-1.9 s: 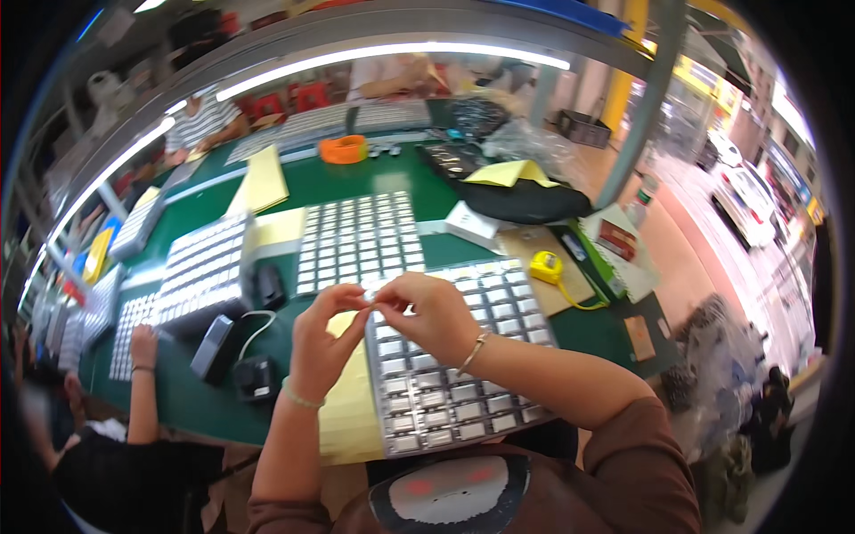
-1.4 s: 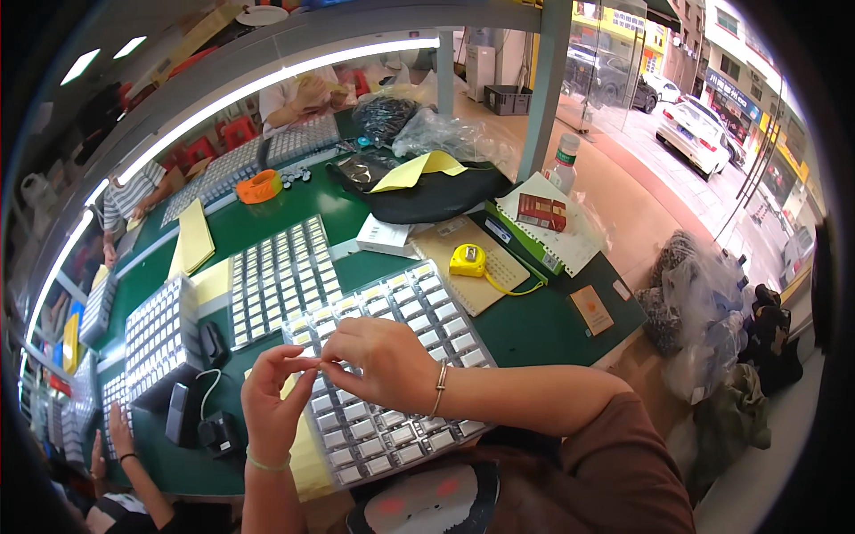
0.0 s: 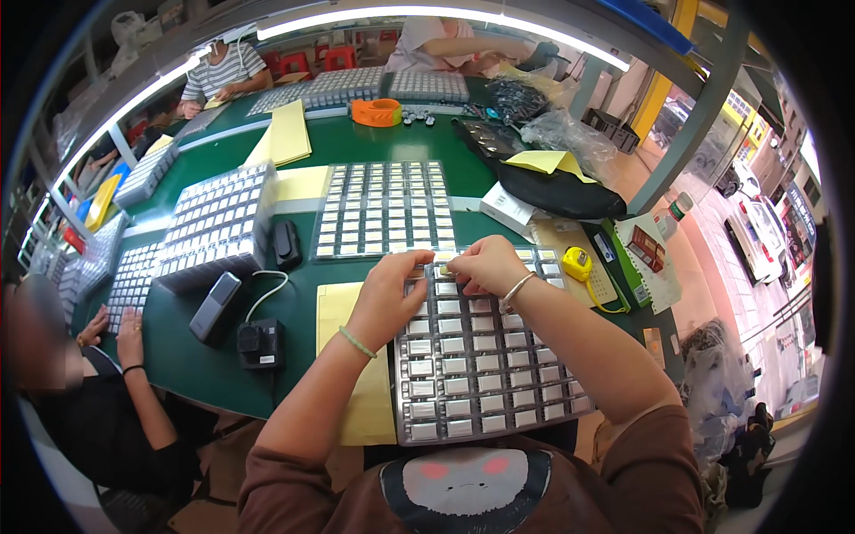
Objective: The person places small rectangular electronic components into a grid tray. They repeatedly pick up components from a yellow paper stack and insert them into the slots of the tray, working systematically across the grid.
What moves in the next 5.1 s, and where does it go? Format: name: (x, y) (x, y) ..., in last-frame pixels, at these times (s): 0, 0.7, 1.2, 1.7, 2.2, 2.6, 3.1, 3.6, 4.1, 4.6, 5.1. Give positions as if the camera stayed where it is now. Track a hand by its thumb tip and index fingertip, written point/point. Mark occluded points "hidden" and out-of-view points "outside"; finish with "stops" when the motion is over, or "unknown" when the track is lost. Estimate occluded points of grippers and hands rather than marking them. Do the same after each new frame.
yellow tape measure: (577, 263) (577, 263) (577, 263) (577, 263) (567, 270) (613, 300) stops
tan spiral notebook: (574, 260) (574, 260) (574, 260) (574, 260) (574, 260) (574, 260) (589, 235) (634, 204) (310, 238) (43, 367) (43, 367)
left hand: (422, 280)/(429, 256) (425, 286)/(437, 273) (423, 286)/(436, 275) (411, 281)/(424, 266) (439, 241)/(443, 211) (471, 290)/(475, 248) (407, 347)/(407, 310) (392, 352)/(392, 312) (381, 385)/(380, 351) (343, 369)/(318, 337) (364, 361)/(326, 326)
right hand: (446, 264)/(456, 270) (447, 269)/(456, 277) (456, 261)/(462, 251) (536, 265)/(528, 246) (565, 286)/(574, 257) (558, 310)/(567, 285) (604, 260)/(603, 265) (657, 199)/(646, 208) (447, 134)/(415, 144) (417, 199)/(395, 202) (652, 346)/(641, 337)

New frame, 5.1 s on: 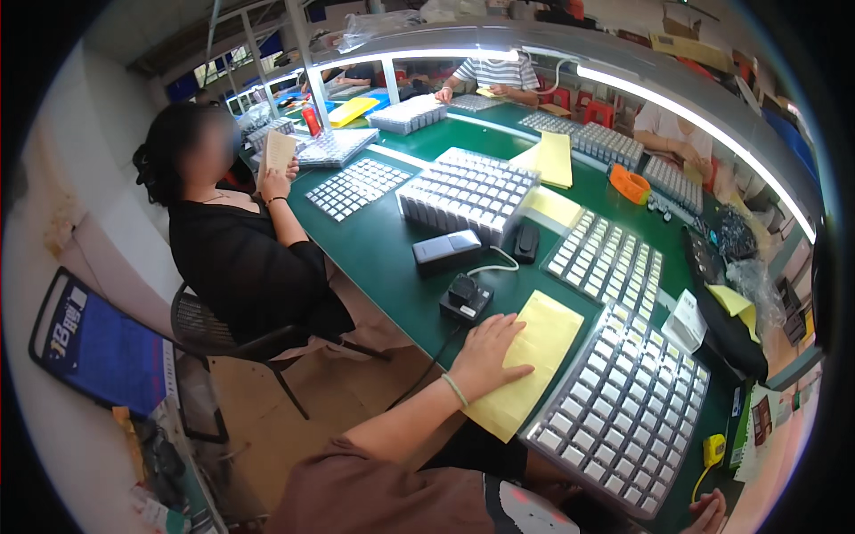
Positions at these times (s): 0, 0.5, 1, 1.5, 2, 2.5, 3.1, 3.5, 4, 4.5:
yellow sticker backing sheet: (530, 360) (530, 360) (526, 357) (540, 335) (553, 358) (560, 363) (564, 375) (523, 342) (572, 370) (572, 370)
left hand: (528, 367)/(520, 322) (520, 364)/(514, 325) (519, 341)/(514, 300) (527, 297)/(531, 288) (543, 324)/(547, 298) (557, 308)/(561, 300) (545, 295)/(557, 294) (526, 287)/(523, 275) (601, 340)/(616, 312) (659, 330)/(656, 330)
right hand: (718, 500)/(715, 488) (682, 500)/(681, 495) (677, 500)/(676, 494) (727, 428)/(727, 417) (581, 279)/(583, 264) (573, 305)/(574, 280) (563, 315)/(567, 307) (687, 350)/(688, 353) (685, 354)/(683, 356) (666, 329)/(663, 332)

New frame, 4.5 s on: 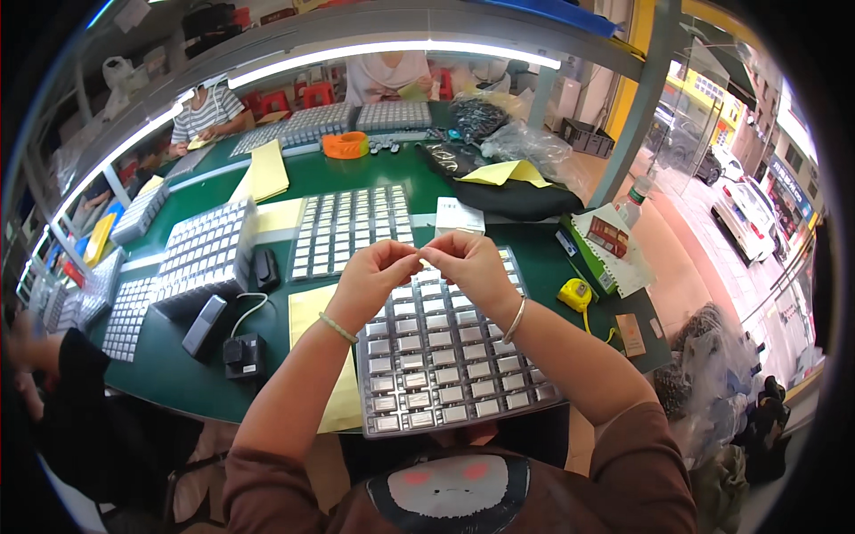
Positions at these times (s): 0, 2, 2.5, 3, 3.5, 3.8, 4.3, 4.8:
yellow sticker backing sheet: (325, 363) (325, 363) (325, 363) (325, 363) (325, 363) (325, 376) (305, 443) (513, 401)
left hand: (417, 258)/(418, 259) (403, 291)/(422, 261) (397, 288)/(414, 254) (323, 318)/(292, 291) (297, 304)/(281, 291) (315, 323)/(297, 315) (210, 444)/(208, 446) (451, 449)/(466, 416)
right hand: (424, 252)/(426, 255) (439, 269)/(436, 279) (450, 290)/(442, 281) (448, 278)/(438, 267) (468, 267)/(456, 248) (520, 270)/(510, 249) (539, 398)/(516, 372) (532, 402)/(534, 338)

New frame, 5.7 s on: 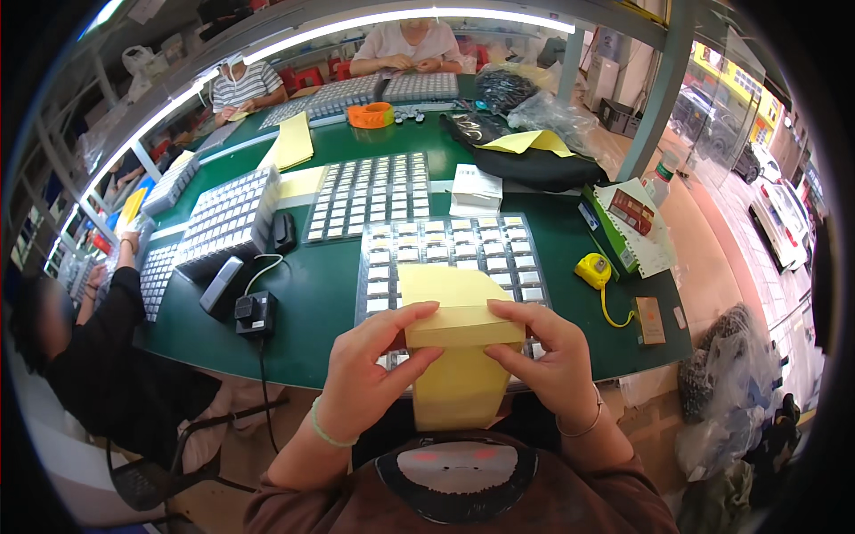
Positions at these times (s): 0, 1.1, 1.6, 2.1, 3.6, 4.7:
yellow sticker backing sheet: (458, 340) (433, 359) (434, 355) (429, 352) (339, 334) (337, 334)
left hand: (432, 356)/(431, 312) (428, 334)/(420, 302) (424, 322)/(422, 301) (419, 318)/(421, 296) (326, 283)/(333, 272) (324, 284)/(330, 273)
right hand: (490, 352)/(494, 304) (487, 326)/(487, 302) (488, 321)/(491, 299) (489, 325)/(488, 306) (475, 233)/(480, 236) (471, 237)/(484, 237)

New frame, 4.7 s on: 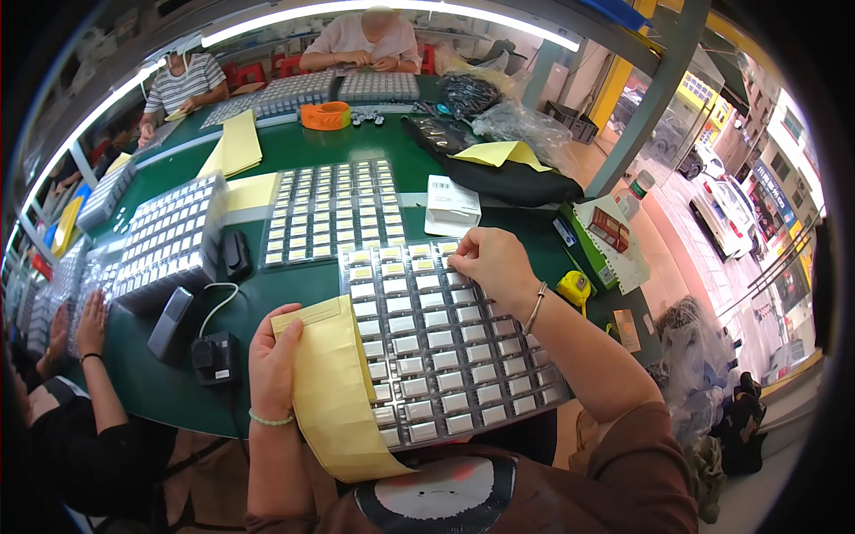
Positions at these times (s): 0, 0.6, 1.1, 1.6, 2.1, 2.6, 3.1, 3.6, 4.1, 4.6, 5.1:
yellow sticker backing sheet: (334, 391) (331, 390) (366, 387) (401, 387) (404, 388) (357, 388) stops
left hand: (294, 320)/(299, 306) (290, 318)/(295, 302) (332, 320)/(333, 296) (377, 318)/(374, 297) (381, 316)/(377, 295) (320, 310)/(325, 293) (326, 317)/(331, 302) (325, 318)/(330, 302) unknown
right hand: (454, 259)/(467, 258) (452, 260)/(473, 260) (459, 255)/(461, 254) (445, 319)/(439, 302) (455, 305)/(459, 299) (489, 249)/(493, 251) (485, 253)/(490, 255) (483, 256)/(487, 255) (485, 257)/(497, 256) (479, 258)/(493, 257) (481, 255)/(490, 253)

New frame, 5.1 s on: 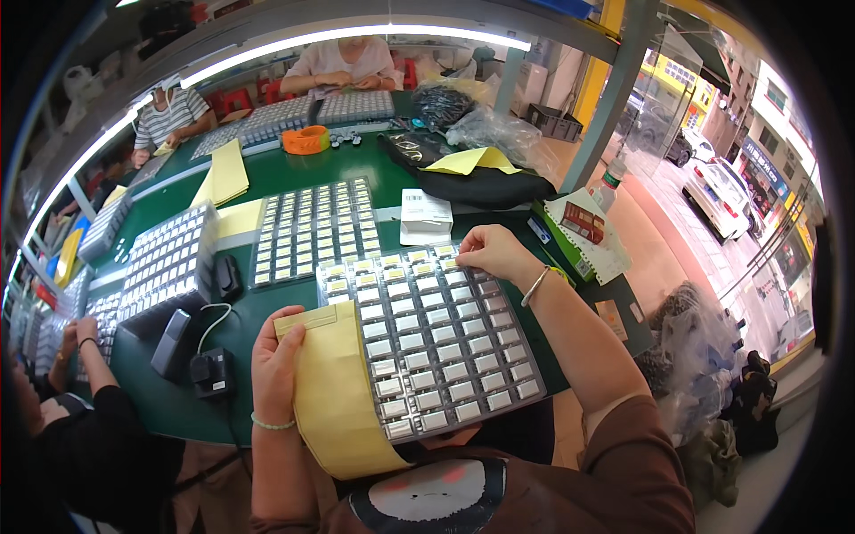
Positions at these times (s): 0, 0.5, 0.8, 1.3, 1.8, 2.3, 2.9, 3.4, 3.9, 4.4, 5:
yellow sticker backing sheet: (334, 392) (402, 390) (404, 386) (407, 390) (409, 390) (407, 393) (377, 394) stops
left hand: (298, 326)/(301, 309) (372, 332)/(369, 310) (374, 325)/(372, 308) (378, 328)/(377, 311) (379, 330)/(377, 313) (385, 336)/(384, 315) (334, 328)/(338, 312) (342, 333)/(345, 318) (344, 335)/(346, 319) (341, 336)/(344, 320) (344, 330)/(348, 314)
right hand: (455, 261)/(464, 258) (420, 324)/(414, 302) (431, 327)/(427, 306) (428, 323)/(422, 302) (427, 323)/(421, 305) (430, 322)/(432, 315) (493, 254)/(495, 261) (478, 250)/(483, 257) (476, 255)/(481, 260) (474, 256)/(485, 246) (476, 249)/(482, 247)

